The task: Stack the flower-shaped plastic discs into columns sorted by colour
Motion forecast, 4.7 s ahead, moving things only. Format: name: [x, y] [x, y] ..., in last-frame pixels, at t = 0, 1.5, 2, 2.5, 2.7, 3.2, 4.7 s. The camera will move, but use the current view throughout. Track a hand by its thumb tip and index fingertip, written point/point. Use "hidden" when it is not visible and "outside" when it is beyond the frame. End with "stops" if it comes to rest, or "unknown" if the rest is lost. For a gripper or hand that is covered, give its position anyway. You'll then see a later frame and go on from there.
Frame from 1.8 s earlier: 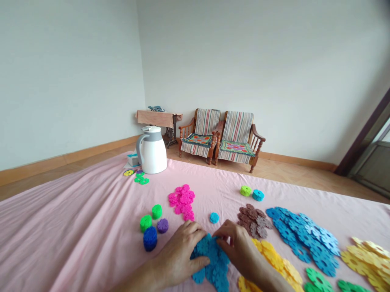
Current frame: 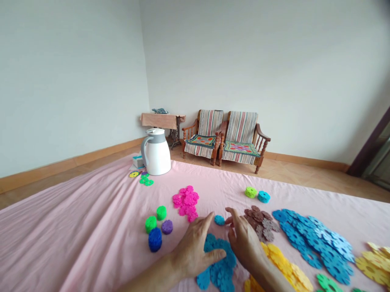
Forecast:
teal flower-shaped disc: hidden [226, 240] [213, 231] [221, 216] [219, 217] stops
left hand: [224, 255]/[215, 214] [212, 239]/[215, 233] [212, 228]/[209, 238] [208, 223]/[207, 235] [207, 224]/[207, 235] [206, 221]/[205, 233] [206, 221]/[204, 231]
right hand: [234, 231]/[226, 211] [232, 244]/[225, 239] [216, 240]/[210, 225] [223, 219]/[221, 214] [221, 223]/[218, 216] [222, 223]/[219, 220] [223, 217]/[223, 211]

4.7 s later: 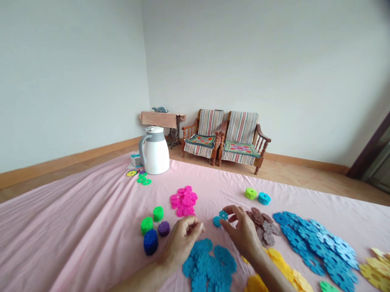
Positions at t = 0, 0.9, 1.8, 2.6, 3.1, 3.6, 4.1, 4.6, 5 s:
teal flower-shaped disc: hidden hidden [215, 231] [221, 214] [218, 218] [218, 219] hidden hidden hidden
teal flower-shaped disc: hidden hidden hidden hidden [219, 252] [220, 252] [208, 232] [220, 217] [218, 218]
right hand: [223, 219]/[223, 212] [229, 243]/[223, 237] [218, 229]/[216, 227] [221, 218]/[220, 211] [221, 223]/[218, 214] [226, 257]/[221, 249] [214, 242]/[206, 229] [222, 221]/[220, 214] [220, 223]/[217, 216]

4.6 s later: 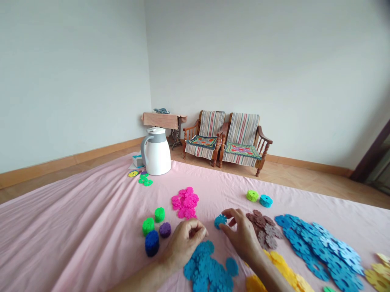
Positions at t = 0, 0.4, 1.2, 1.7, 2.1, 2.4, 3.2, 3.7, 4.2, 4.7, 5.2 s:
teal flower-shaped disc: [232, 266] [232, 266] [223, 249] [210, 232] [220, 215] [220, 218] [219, 218] [219, 218] hidden hidden hidden
teal flower-shaped disc: hidden hidden hidden hidden hidden hidden hidden [209, 238] [208, 232] [224, 211] [219, 218]
right hand: [223, 224]/[221, 216] [221, 225]/[219, 218] [228, 251]/[223, 248] [216, 244]/[207, 228] [219, 220]/[218, 214] [221, 221]/[220, 215] [214, 271]/[206, 256] [216, 243]/[214, 248] [212, 244]/[204, 230] [222, 216]/[222, 209] [220, 223]/[218, 217]

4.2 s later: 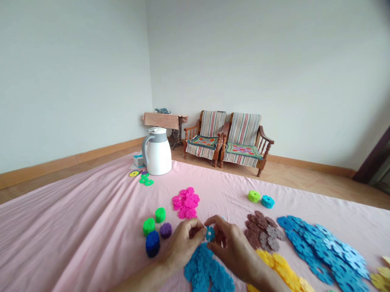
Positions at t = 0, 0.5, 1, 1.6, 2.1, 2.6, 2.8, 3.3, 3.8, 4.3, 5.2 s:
teal flower-shaped disc: [210, 234] [225, 212] [221, 219] [220, 220] [220, 220] [220, 220] hidden hidden hidden hidden hidden
teal flower-shaped disc: hidden hidden hidden hidden hidden [215, 246] [214, 234] [209, 231] [224, 216] [221, 219] [220, 219]
right hand: [213, 245]/[205, 231] [223, 217]/[223, 210] [222, 224]/[219, 218] [215, 263]/[213, 257] [217, 274]/[214, 260] [217, 241]/[214, 242] [215, 228]/[213, 228] [209, 241]/[204, 230] [223, 218]/[224, 213] [221, 223]/[220, 218] [223, 252]/[221, 248]

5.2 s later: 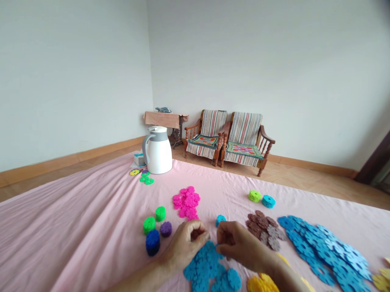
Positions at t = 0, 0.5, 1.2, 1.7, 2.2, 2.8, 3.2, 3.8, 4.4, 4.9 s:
teal flower-shaped disc: [219, 252] [209, 232] [222, 216] [221, 218] stops
left hand: [210, 232]/[208, 240] [210, 228]/[205, 237] [210, 227]/[208, 238] [210, 228]/[209, 240] [205, 232]/[211, 232] [204, 235]/[218, 235] [205, 235]/[220, 233] [205, 227]/[217, 226] [213, 236]/[216, 241] [216, 228]/[212, 238]
right hand: [223, 251]/[222, 248] [214, 242]/[206, 228] [223, 219]/[222, 214] [224, 219]/[223, 214] [236, 225]/[227, 211] [239, 233]/[229, 218] [239, 234]/[228, 217] [239, 233]/[228, 224] [225, 250]/[220, 248] [222, 243]/[215, 229]

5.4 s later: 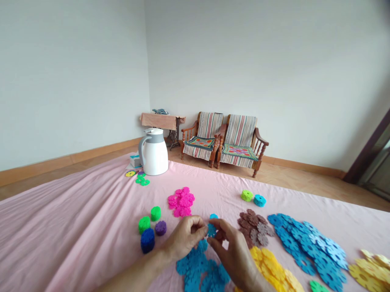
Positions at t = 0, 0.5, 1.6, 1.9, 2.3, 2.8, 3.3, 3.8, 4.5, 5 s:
teal flower-shaped disc: [211, 230] [215, 217] [213, 216] [213, 216] [213, 216] hidden hidden hidden hidden hidden
teal flower-shaped disc: hidden [223, 271] [225, 267] [214, 235] [208, 229] [215, 215] [213, 216] [211, 216] [211, 216] hidden
teal flower-shaped disc: hidden hidden hidden hidden hidden hidden hidden hidden [207, 233] [205, 224]
left hand: [212, 227]/[206, 236] [205, 221]/[199, 231] [205, 222]/[201, 232] [211, 231]/[207, 237] [211, 226]/[205, 235] [207, 218]/[204, 231] [207, 219]/[204, 231] [204, 215]/[201, 228] [209, 221]/[204, 230] [205, 216]/[202, 229]
right hand: [211, 239]/[208, 225] [216, 219]/[216, 214] [234, 273]/[223, 263] [218, 238]/[213, 231] [211, 240]/[204, 226] [216, 217]/[217, 211] [214, 219]/[214, 214] [214, 234]/[210, 235] [212, 233]/[210, 234] [208, 229]/[204, 220]

